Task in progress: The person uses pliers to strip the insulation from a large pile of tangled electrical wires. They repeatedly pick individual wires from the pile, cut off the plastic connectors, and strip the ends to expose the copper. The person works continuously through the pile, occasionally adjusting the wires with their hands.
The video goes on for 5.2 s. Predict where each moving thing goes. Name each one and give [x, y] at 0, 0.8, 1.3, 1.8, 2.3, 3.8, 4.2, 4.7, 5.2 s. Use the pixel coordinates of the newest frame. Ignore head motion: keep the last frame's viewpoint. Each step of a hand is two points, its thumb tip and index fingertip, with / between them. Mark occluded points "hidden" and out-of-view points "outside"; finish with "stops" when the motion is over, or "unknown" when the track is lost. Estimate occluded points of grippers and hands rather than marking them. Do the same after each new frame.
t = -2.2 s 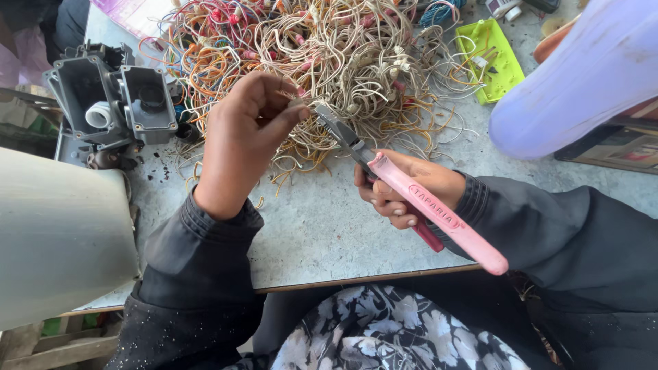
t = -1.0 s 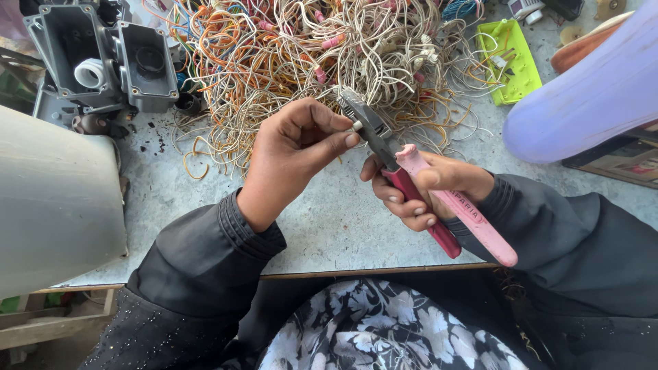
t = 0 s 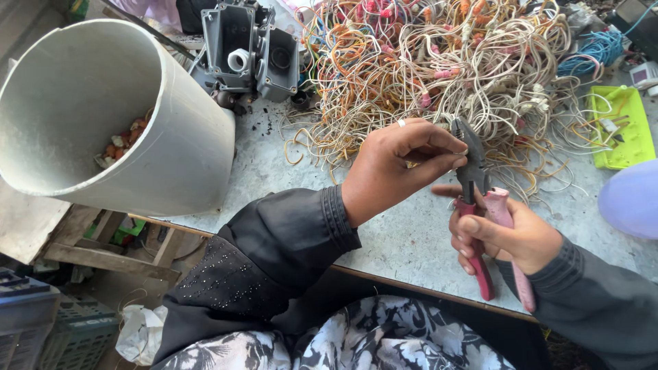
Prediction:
pliers with red and pink handles: [480, 198] [481, 167] [453, 188] [447, 192] [432, 200] [439, 207] [438, 208] [442, 206] [444, 207]
pink wire connector: [445, 74] [445, 74] [444, 69] [459, 66] [421, 119] [446, 152] hidden hidden hidden
left hand: [455, 162]/[460, 146] [134, 132]/[128, 100] [408, 76]/[429, 72] [435, 74]/[441, 61] [415, 131]/[418, 114] [428, 159]/[442, 144] [426, 169]/[445, 152] [424, 165]/[446, 152] [420, 143]/[440, 138]
right hand: [466, 222]/[439, 193] [473, 179]/[460, 162] [451, 201]/[433, 175] [450, 209]/[428, 175] [442, 217]/[421, 182] [450, 221]/[423, 182] [449, 222]/[421, 182] [447, 222]/[419, 193] [431, 222]/[413, 218]

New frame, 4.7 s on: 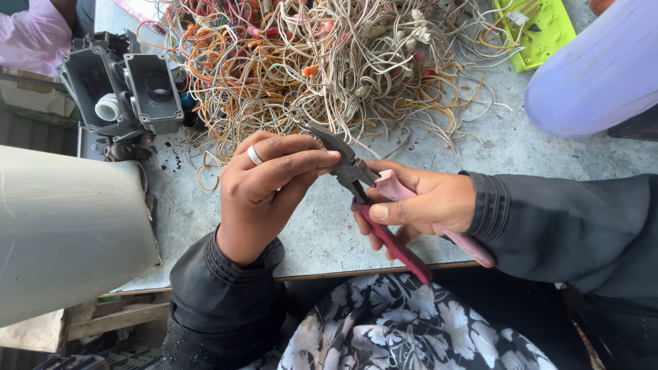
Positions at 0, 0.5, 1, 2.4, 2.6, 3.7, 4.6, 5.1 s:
pliers with red and pink handles: [371, 192] [376, 190] [378, 168] [359, 206] [363, 207] [363, 205] [373, 189] [361, 206]
pale wire connector: hidden hidden hidden [282, 148] [298, 157] [320, 182] hidden hidden
left hand: [322, 167]/[331, 152] [301, 152]/[310, 145] outside [285, 156]/[276, 142] [299, 166]/[287, 156] [332, 191]/[316, 174] outside [265, 85]/[289, 65]
right hand: [375, 213]/[348, 181] [364, 215]/[353, 210] [368, 188]/[344, 174] [364, 223]/[345, 218] [363, 224]/[344, 219] [364, 224]/[346, 220] [362, 211]/[336, 192] [365, 228]/[331, 197]

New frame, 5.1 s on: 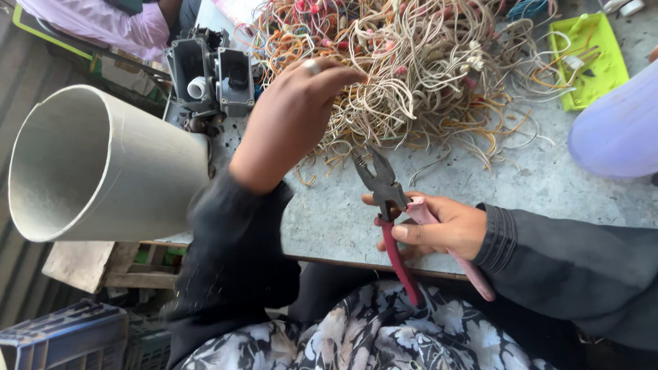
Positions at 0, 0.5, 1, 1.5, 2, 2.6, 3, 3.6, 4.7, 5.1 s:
pliers with red and pink handles: [398, 212] [395, 207] [396, 209] [402, 202] [399, 185] [400, 179] [408, 178] [400, 202] [402, 194] [401, 194]
orange wire connector: hidden hidden hidden [368, 91] [365, 117] [375, 137] [374, 141] hidden hidden hidden
left hand: [336, 90]/[360, 76] [364, 82]/[349, 69] [358, 80]/[360, 77] [360, 97]/[362, 82] [361, 124]/[359, 113] [367, 147]/[370, 133] [366, 147]/[372, 131] [101, 166]/[79, 157] [358, 65]/[365, 49] [370, 132]/[368, 113]
right hand: [398, 231]/[371, 200] [396, 224]/[370, 197] [395, 226]/[370, 198] [400, 218]/[372, 183] [395, 198]/[371, 166] [394, 190]/[383, 190] [392, 196]/[370, 171] [393, 219]/[370, 198] [402, 212]/[375, 182] [400, 209]/[378, 193]

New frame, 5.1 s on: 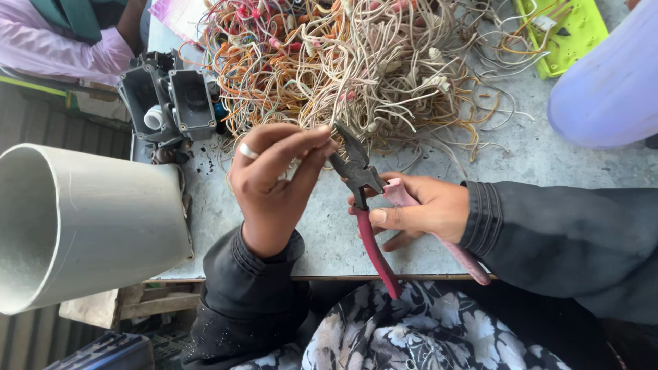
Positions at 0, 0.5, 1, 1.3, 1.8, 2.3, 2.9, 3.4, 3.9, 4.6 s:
pliers with red and pink handles: [375, 199] [376, 196] [380, 196] [385, 197] [392, 196] [388, 202] [369, 233] [394, 210] [326, 184] [320, 183]
pink wire connector: [331, 138] [340, 158] [337, 159] [334, 163] [308, 174] hidden hidden hidden hidden hidden
pink wire connector: hidden hidden hidden hidden hidden hidden hidden hidden [260, 121] [280, 143]
left hand: [328, 145]/[320, 128] [347, 165]/[336, 147] [345, 165]/[332, 148] [344, 168]/[329, 151] [316, 175]/[301, 162] outside [340, 104]/[344, 87] [288, 112]/[278, 98] [258, 128]/[250, 113] [274, 153]/[270, 136]
right hand: [376, 216]/[354, 201] [377, 213]/[353, 188] [377, 217]/[358, 196] [381, 218]/[363, 195] [374, 215]/[366, 217] [377, 223]/[354, 204] [371, 252]/[345, 228] [393, 222]/[367, 199] [327, 196]/[301, 178] [320, 196]/[297, 186]

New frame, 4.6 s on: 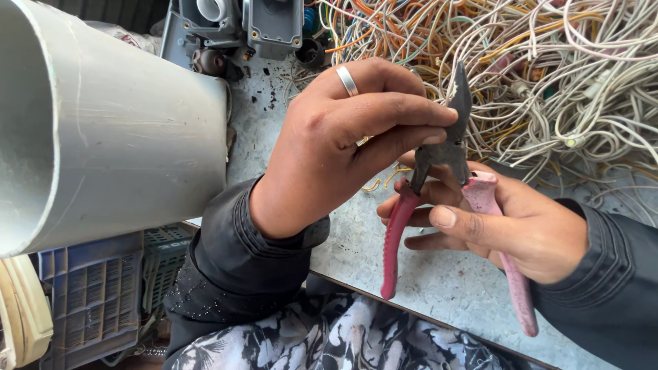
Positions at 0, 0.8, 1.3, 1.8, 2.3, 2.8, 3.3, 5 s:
pliers with red and pink handles: [444, 186] [453, 204] [456, 196] [449, 206] [436, 207] [449, 204] [447, 217] [444, 209]
left hand: [426, 133]/[444, 112] [444, 155]/[463, 129] [387, 145]/[390, 122] unknown
right hand: [446, 209]/[403, 172] [452, 218]/[402, 211] [430, 214]/[416, 216] [423, 210]/[391, 201] [425, 215]/[393, 191] [433, 216]/[403, 172] [434, 231]/[408, 171] [418, 218]/[392, 206]

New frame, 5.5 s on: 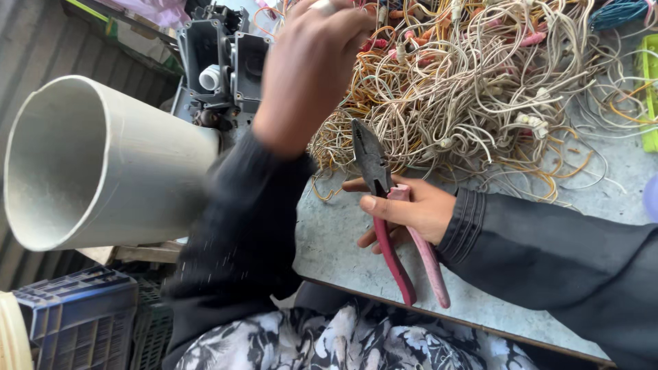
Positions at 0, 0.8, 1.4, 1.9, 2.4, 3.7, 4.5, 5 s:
pliers with red and pink handles: [388, 194] [379, 196] [388, 178] [396, 173] [394, 176] [393, 179] stops
pink wire connector: hidden [386, 26] [357, 81] [368, 117] hidden hidden hidden hidden
left hand: [365, 29]/[369, 22] [372, 42]/[376, 27] [349, 89]/[348, 69] [361, 125]/[365, 103] [362, 128]/[365, 106] [79, 111]/[63, 78] [387, 57]/[404, 31] [393, 54]/[397, 39]
right hand: [366, 201]/[349, 189] [364, 211]/[344, 179] [371, 186]/[366, 176] [374, 177]/[369, 158] [372, 176]/[373, 175] [372, 180]/[359, 191] [371, 182]/[360, 187] [374, 182]/[358, 183]

